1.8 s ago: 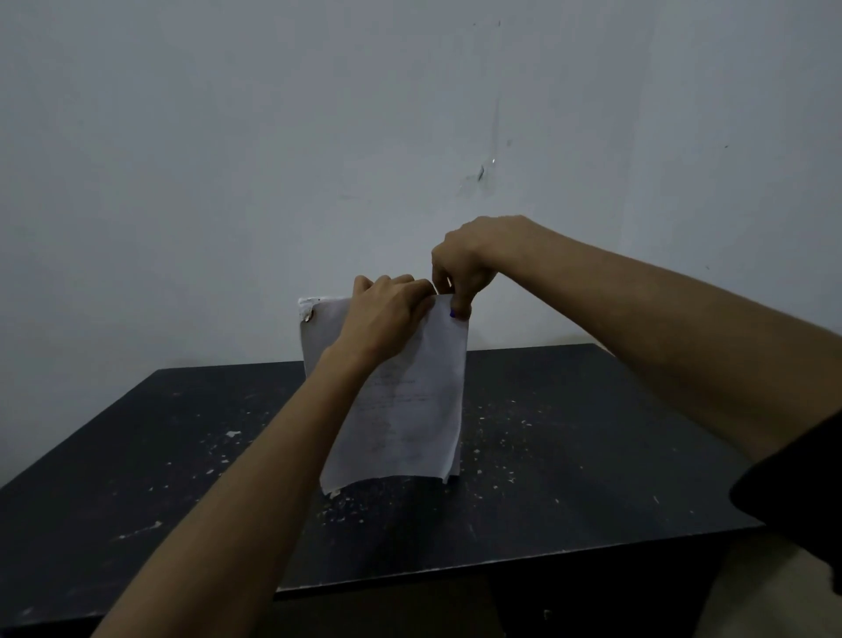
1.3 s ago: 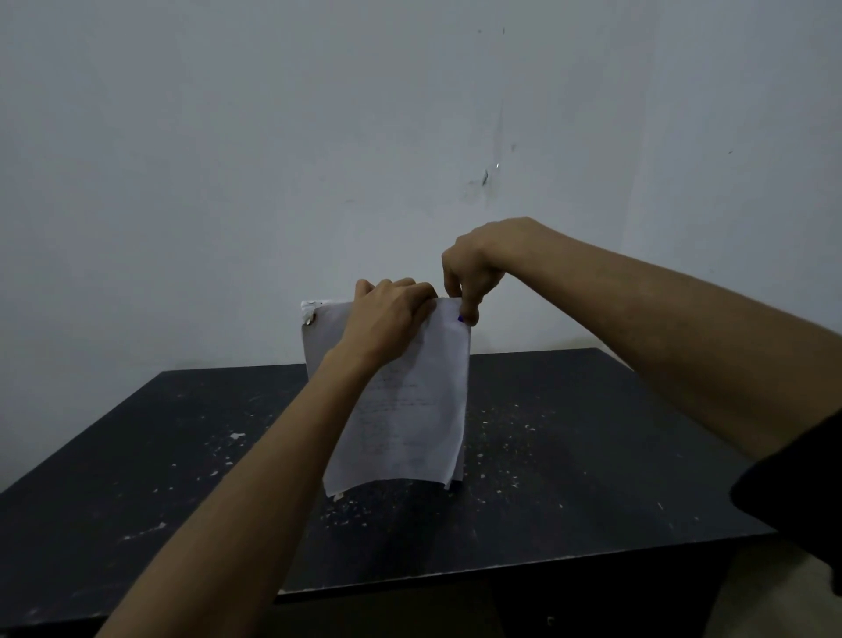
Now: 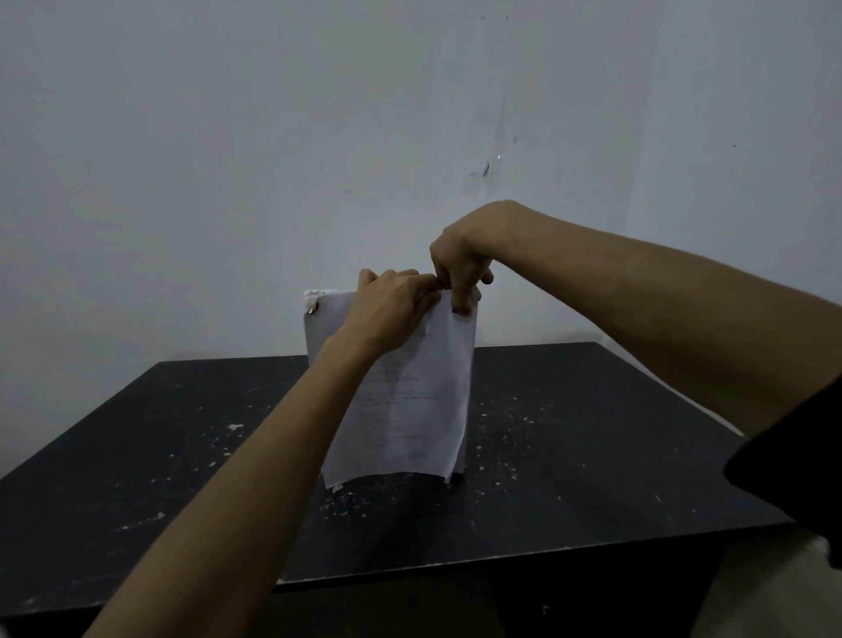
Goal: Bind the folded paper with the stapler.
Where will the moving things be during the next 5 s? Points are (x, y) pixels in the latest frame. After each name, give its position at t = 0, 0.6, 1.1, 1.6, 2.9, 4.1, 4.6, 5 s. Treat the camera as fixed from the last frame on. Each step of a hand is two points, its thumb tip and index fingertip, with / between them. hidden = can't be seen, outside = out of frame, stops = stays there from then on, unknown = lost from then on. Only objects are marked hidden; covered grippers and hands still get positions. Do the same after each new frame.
stack of white paper: (397, 387) (398, 388) (398, 388) (396, 387) (444, 402) (438, 369) (412, 377) (378, 355)
purple and silver stapler: hidden hidden (460, 300) (488, 283) (487, 241) (518, 227) (523, 270) (469, 337)
left hand: (433, 281)/(439, 284) (433, 282)/(441, 283) (436, 285)/(439, 288) (435, 285)/(433, 291) (425, 255)/(433, 274) (423, 244)/(436, 233) (350, 302)/(336, 309) (314, 343)/(314, 343)
right hand: (464, 314)/(465, 297) (459, 309)/(462, 291) (462, 311)/(462, 290) (462, 305)/(493, 307) (453, 247)/(462, 248) (473, 235)/(476, 253) (481, 268)/(476, 280) (437, 339)/(437, 346)

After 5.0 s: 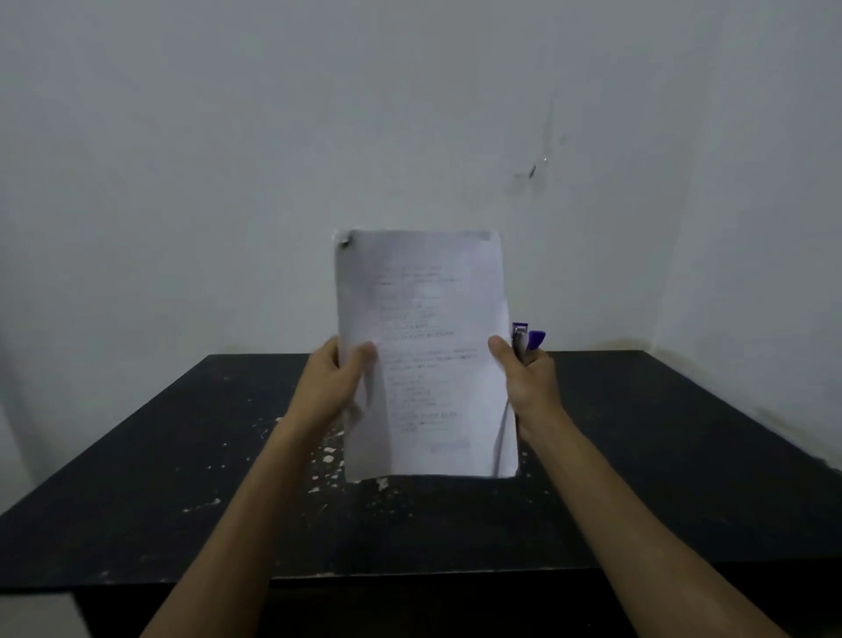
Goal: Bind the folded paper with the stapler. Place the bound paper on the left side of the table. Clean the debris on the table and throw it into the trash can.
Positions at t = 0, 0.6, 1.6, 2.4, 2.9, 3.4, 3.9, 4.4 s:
stack of white paper: (425, 355) (282, 401) (239, 391) (233, 380) stops
purple and silver stapler: (526, 339) (339, 391) (277, 387) (445, 456) (441, 467) stops
left hand: (368, 341)/(366, 341) (219, 408)/(213, 406) (200, 406)/(175, 393) (377, 480)/(360, 446) (374, 483)/(360, 448) (374, 484)/(360, 455) (528, 482)/(531, 471) (558, 484)/(562, 479)
right hand: (488, 342)/(488, 348) (321, 398)/(323, 410) (266, 384)/(280, 379) (437, 456)/(454, 437) (447, 452)/(468, 444) (569, 485)/(574, 485) (560, 486)/(568, 483) (584, 482)/(586, 481)

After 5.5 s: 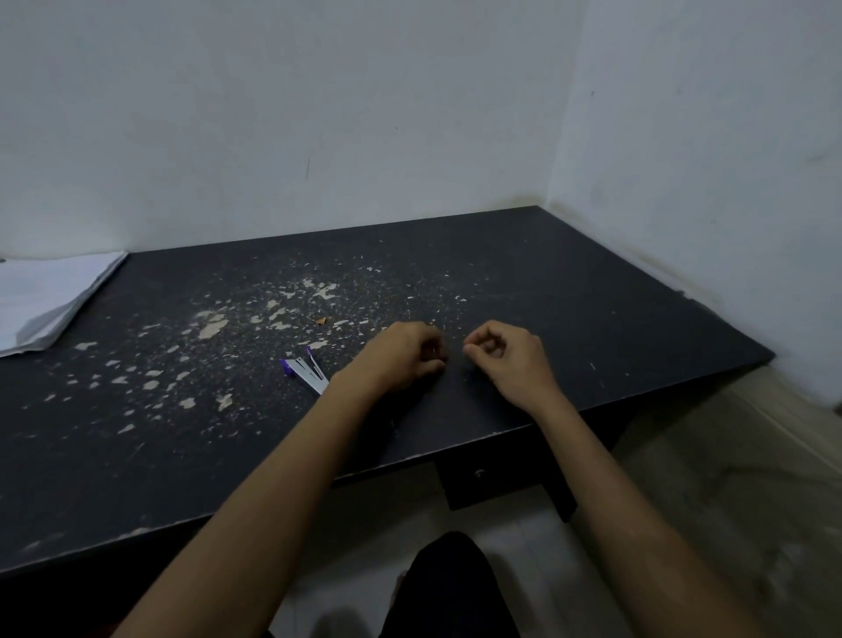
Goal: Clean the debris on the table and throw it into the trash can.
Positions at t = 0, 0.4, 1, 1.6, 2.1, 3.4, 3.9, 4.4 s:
tiny scrap of debris: hidden (445, 374) (444, 403) (435, 407) (440, 441) (231, 456) hidden hidden
left hand: (437, 365)/(438, 359) (451, 395)/(449, 373) (451, 441)/(444, 400) (413, 407)/(427, 394) (408, 418)/(425, 406) (216, 445)/(230, 455) (3, 627)/outside outside
right hand: (466, 348)/(468, 350) (466, 348)/(469, 349) (455, 401)/(447, 395) (439, 421)/(441, 404) (441, 453)/(446, 432) (233, 461)/(243, 441) (108, 484)/(147, 420) (110, 483)/(144, 420)

